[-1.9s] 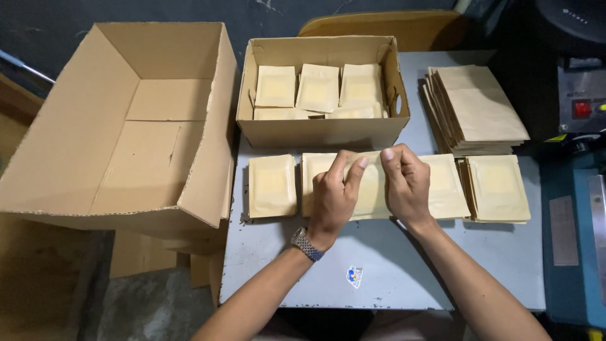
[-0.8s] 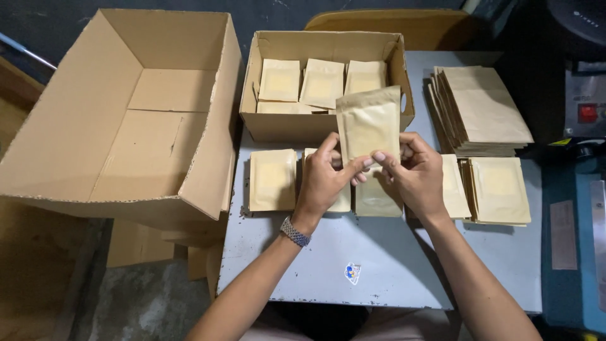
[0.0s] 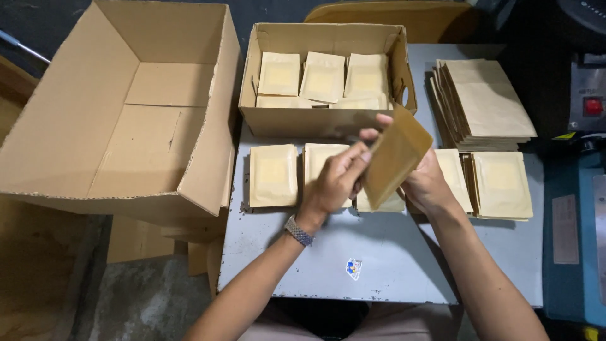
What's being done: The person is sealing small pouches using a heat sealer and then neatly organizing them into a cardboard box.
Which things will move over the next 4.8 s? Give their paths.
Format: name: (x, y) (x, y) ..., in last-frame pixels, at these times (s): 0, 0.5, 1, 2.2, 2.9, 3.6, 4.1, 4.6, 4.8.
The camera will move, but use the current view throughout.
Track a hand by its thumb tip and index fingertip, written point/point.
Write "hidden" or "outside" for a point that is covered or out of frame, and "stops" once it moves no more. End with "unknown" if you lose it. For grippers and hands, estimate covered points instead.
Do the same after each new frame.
tan paper pouch: (396, 157) (376, 161) (372, 174) (374, 176) (362, 171) (377, 116) (384, 120) (372, 167) (368, 160)
left hand: (366, 154)/(374, 169) (343, 144)/(356, 146) (359, 150)/(355, 159) (364, 150)/(363, 160) (345, 143)/(350, 151) (353, 144)/(358, 141) (349, 144)/(347, 141) (356, 143)/(352, 129) (349, 140)/(341, 114)
right hand: (387, 162)/(378, 116) (383, 153)/(391, 148) (379, 147)/(384, 155) (382, 148)/(385, 152) (386, 144)/(376, 161) (374, 146)/(385, 130) (389, 142)/(391, 131) (387, 146)/(389, 126) (381, 148)/(385, 125)

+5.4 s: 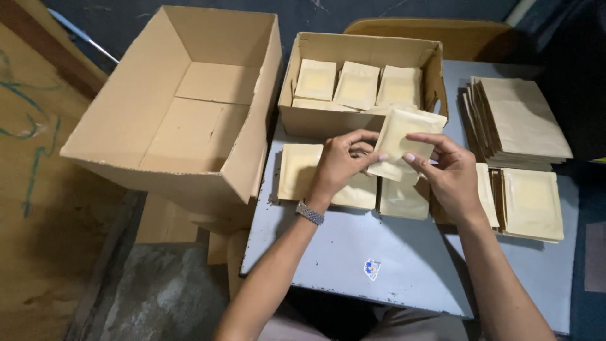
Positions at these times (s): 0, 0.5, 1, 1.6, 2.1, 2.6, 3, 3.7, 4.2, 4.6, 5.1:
tan paper pouch: (405, 144) (385, 161) (295, 194) (269, 182) (270, 180) (275, 168) stops
left hand: (385, 158)/(382, 137) (281, 154)/(284, 144) (276, 171)/(282, 156) (279, 169)/(279, 156) (283, 170)/(279, 157) (280, 166)/(283, 150) (295, 116)/(302, 103) (301, 110)/(306, 101) (301, 112)/(305, 102) stops
right hand: (412, 157)/(418, 135) (407, 156)/(405, 136) (335, 182)/(333, 159) (311, 175)/(318, 152) (305, 204)/(296, 179) (310, 189)/(307, 167) (389, 115)/(382, 103) (385, 105)/(387, 88) (388, 102)/(390, 92) (381, 122)/(360, 123) (377, 119)/(357, 121)

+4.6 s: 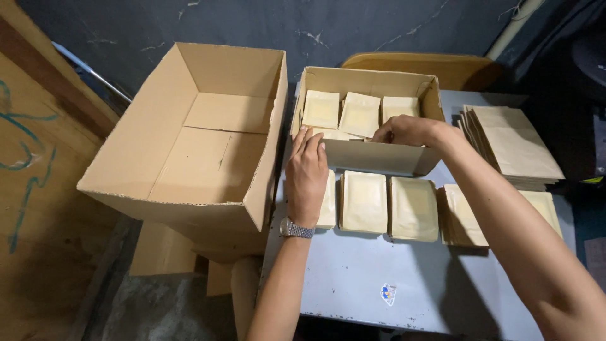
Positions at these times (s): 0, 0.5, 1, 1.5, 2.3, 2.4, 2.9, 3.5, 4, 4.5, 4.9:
tan paper pouch: (360, 115) (360, 115) (360, 115) (360, 115) (361, 116) (366, 87) (369, 162) (384, 184) (377, 174) (401, 149) (399, 151)
left hand: (320, 145)/(322, 135) (322, 145)/(322, 135) (321, 147)/(321, 136) (320, 147)/(320, 136) (320, 146)/(320, 136) (322, 144)/(320, 132) (325, 147)/(338, 147) (366, 159)/(356, 172) (347, 154)/(344, 168) (382, 168)/(367, 178) (368, 162)/(365, 173)
right hand: (391, 149)/(370, 150) (385, 146)/(365, 147) (382, 147)/(369, 150) (367, 139)/(363, 137) (366, 116)/(370, 114) (381, 92)/(382, 91) (390, 150)/(387, 147) (424, 166)/(407, 174) (385, 179)/(390, 177) (422, 154)/(421, 151) (416, 161)/(418, 163)

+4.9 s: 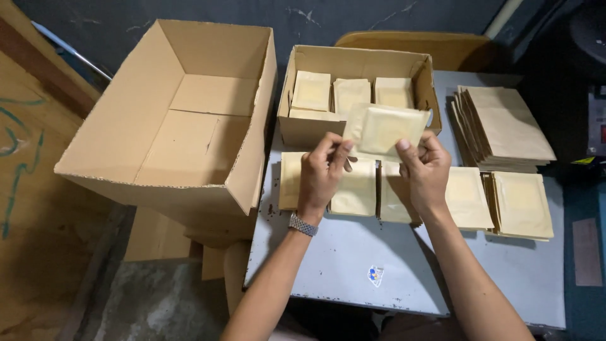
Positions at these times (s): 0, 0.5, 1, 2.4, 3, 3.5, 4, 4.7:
tan paper pouch: (385, 131) (366, 161) (385, 159) (399, 174) (439, 194) (492, 192) outside outside
left hand: (351, 142)/(349, 153) (359, 151)/(353, 159) (379, 167)/(366, 166) (391, 172)/(379, 171) (423, 190)/(408, 188) (470, 200)/(460, 184) (600, 263)/(584, 265) outside
right hand: (402, 141)/(405, 143) (384, 149)/(389, 129) (409, 135)/(403, 140) (418, 176)/(422, 193) (461, 212)/(459, 237) outside outside outside

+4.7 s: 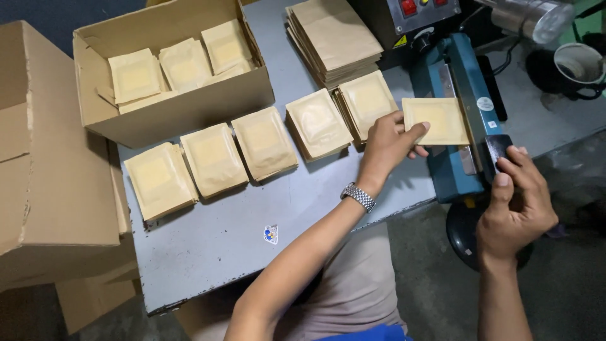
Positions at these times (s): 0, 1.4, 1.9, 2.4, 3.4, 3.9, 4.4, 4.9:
tan paper pouch: (437, 121) (437, 117) (436, 119) (435, 120) (433, 120) (438, 124) (415, 125) (437, 119)
teal heat sealer lever arm: (482, 107) (479, 99) (477, 101) (477, 102) (473, 105) (482, 110) (496, 110) (507, 105)
left hand: (428, 125)/(426, 122) (398, 124)/(402, 91) (402, 130)/(406, 101) (403, 133)/(408, 105) (401, 133)/(404, 103) (415, 141)/(421, 125) (392, 119)/(382, 111) (425, 118)/(424, 115)
right hand: (503, 172)/(503, 158) (495, 173)/(499, 159) (496, 173)/(499, 159) (496, 174)/(498, 161) (494, 177)/(499, 161) (499, 177)/(504, 162) (512, 168)/(517, 154) (523, 163)/(527, 150)

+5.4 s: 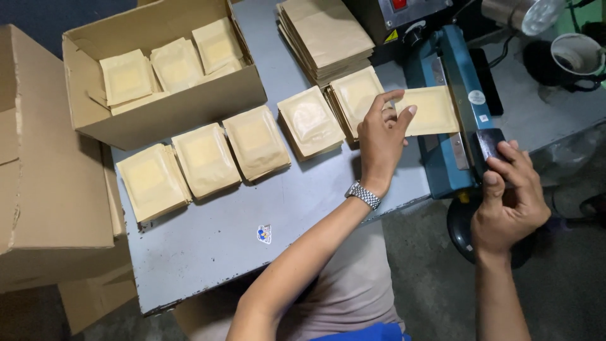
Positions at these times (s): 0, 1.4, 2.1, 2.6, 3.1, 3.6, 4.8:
tan paper pouch: (427, 111) (425, 106) (424, 106) (423, 108) (425, 109) (423, 112) (275, 117)
teal heat sealer lever arm: (474, 99) (470, 97) (467, 99) (466, 102) (469, 104) (467, 108) (467, 110)
left hand: (414, 106)/(405, 95) (389, 95)/(388, 82) (390, 96)/(391, 83) (393, 102)/(391, 91) (397, 116)/(393, 100) (401, 117)/(389, 96) (279, 160)/(259, 148)
right hand: (490, 169)/(492, 158) (485, 171)/(487, 162) (484, 172)/(485, 162) (483, 174)/(485, 162) (486, 176)/(488, 163) (483, 179)/(485, 165) (327, 135)/(340, 87)

